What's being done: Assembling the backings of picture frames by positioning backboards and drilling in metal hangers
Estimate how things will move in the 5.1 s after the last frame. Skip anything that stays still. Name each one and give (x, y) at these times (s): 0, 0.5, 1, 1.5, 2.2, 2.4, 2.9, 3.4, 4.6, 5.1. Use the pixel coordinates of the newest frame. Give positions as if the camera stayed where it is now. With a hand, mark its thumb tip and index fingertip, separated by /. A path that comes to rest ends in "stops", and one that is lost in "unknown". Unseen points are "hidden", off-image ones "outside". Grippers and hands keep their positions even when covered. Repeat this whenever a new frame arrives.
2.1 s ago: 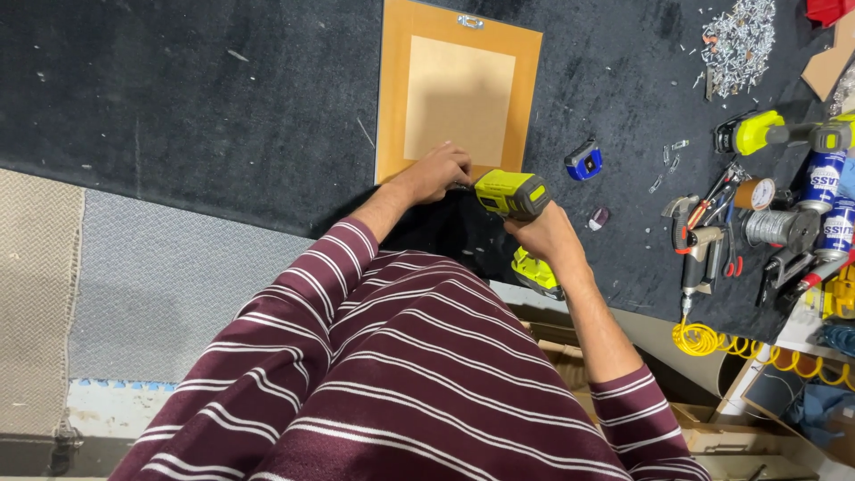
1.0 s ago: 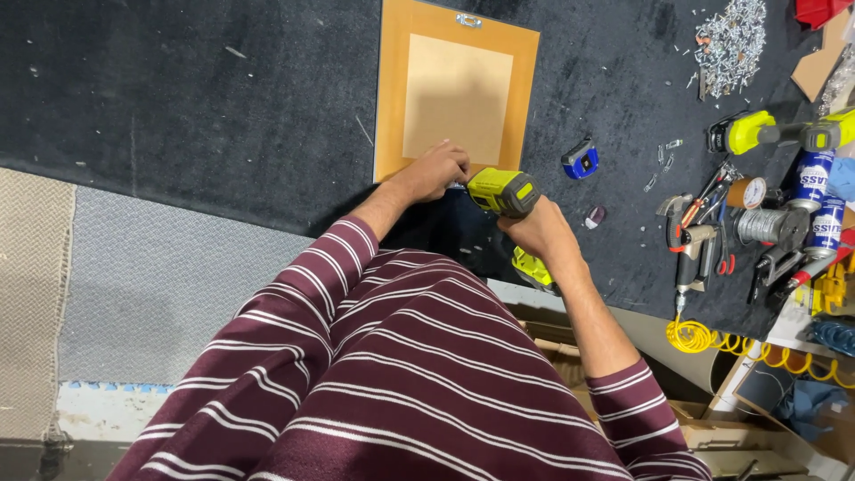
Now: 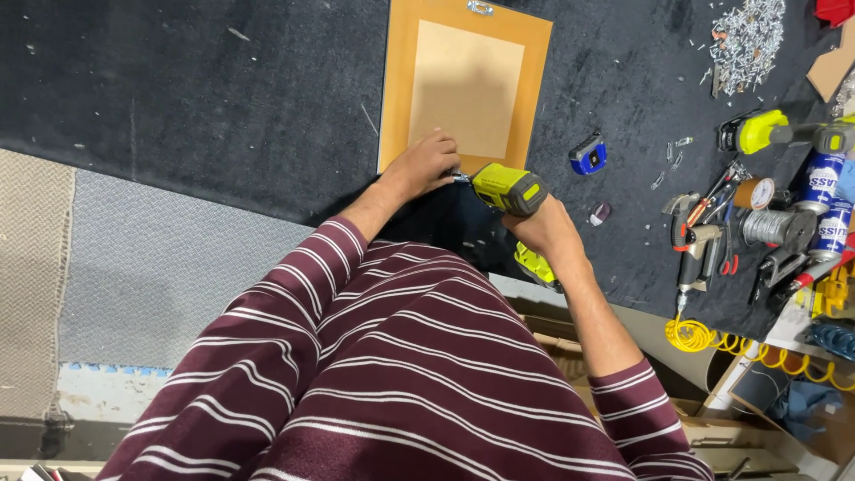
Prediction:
lime green cordless impact driver: (510, 195) (509, 195) (510, 195) (512, 194) (652, 260) (682, 266) (665, 256) (642, 253) stops
left hand: (454, 181)/(451, 168) (455, 179)/(453, 167) (456, 179)/(452, 166) (456, 178)/(451, 166) (453, 179)/(461, 176) (456, 153)/(475, 153) (657, 120)/(665, 120) (719, 83)/(729, 71) (720, 76)/(724, 80) (711, 73)/(730, 68)
right hand: (500, 218)/(517, 204) (498, 217)/(513, 206) (497, 217)/(517, 207) (505, 217)/(519, 206) (620, 254)/(629, 249) (661, 239)/(665, 245) (699, 227)/(699, 225) (644, 227)/(643, 225) (631, 232)/(628, 230) (637, 230)/(633, 231)

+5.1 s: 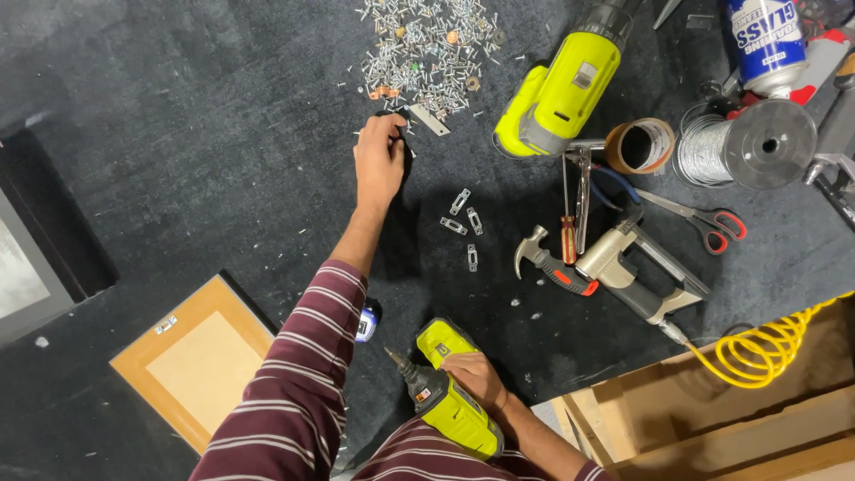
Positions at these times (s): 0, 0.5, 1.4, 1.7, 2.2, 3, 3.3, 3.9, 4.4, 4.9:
lime green cordless impact driver: (453, 412) (453, 412) (452, 399) (446, 401) outside outside outside outside outside outside
small silver screw: hidden hidden (361, 220) (318, 331) outside outside outside hidden hidden hidden
left hand: (395, 145)/(403, 127) (404, 127)/(408, 131) (358, 218)/(362, 205) (311, 334)/(315, 320) outside outside outside (245, 450)/(244, 451) (261, 441)/(255, 443) (264, 434)/(261, 434)
right hand: (432, 386)/(440, 379) (433, 388)/(439, 377) (429, 395)/(435, 388) (408, 427)/(408, 414) outside outside outside outside outside outside

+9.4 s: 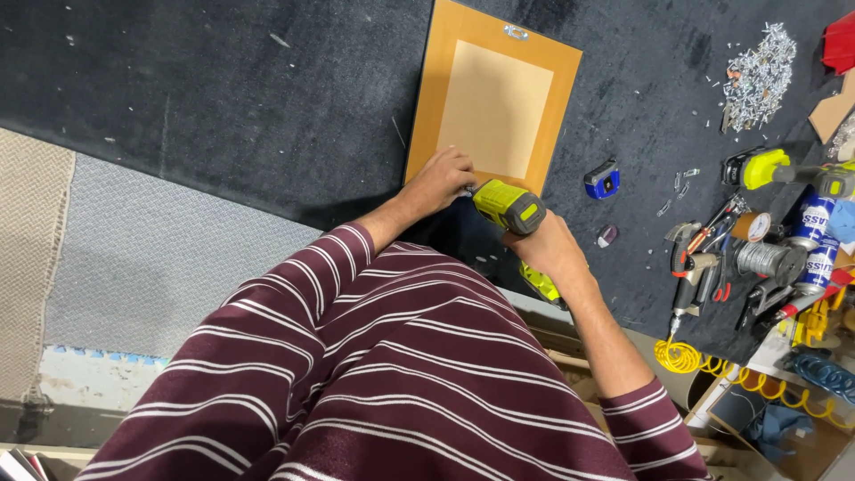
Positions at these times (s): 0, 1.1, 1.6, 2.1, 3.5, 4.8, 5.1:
left hand: (469, 192)/(472, 186) (450, 169)/(480, 164) (450, 170)/(477, 169) (467, 182)/(477, 181) (460, 178)/(464, 167) stops
right hand: (497, 231)/(513, 222) (504, 222)/(517, 232) (503, 229)/(516, 237) (508, 231)/(519, 235) (518, 235)/(514, 222) (517, 244)/(517, 230) (525, 245)/(523, 227)

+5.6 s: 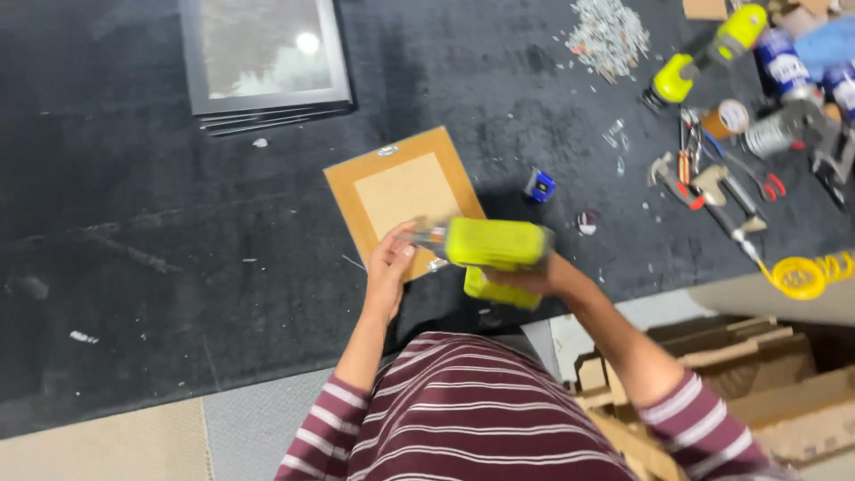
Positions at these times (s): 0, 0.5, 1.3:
lime green cordless impact driver: (494, 250) (559, 306) (602, 327)
left hand: (416, 250)/(414, 223) (471, 274)/(473, 257) (621, 259)/(638, 278)
right hand: (483, 279)/(479, 264) (518, 326)/(500, 301) (589, 304)/(587, 289)

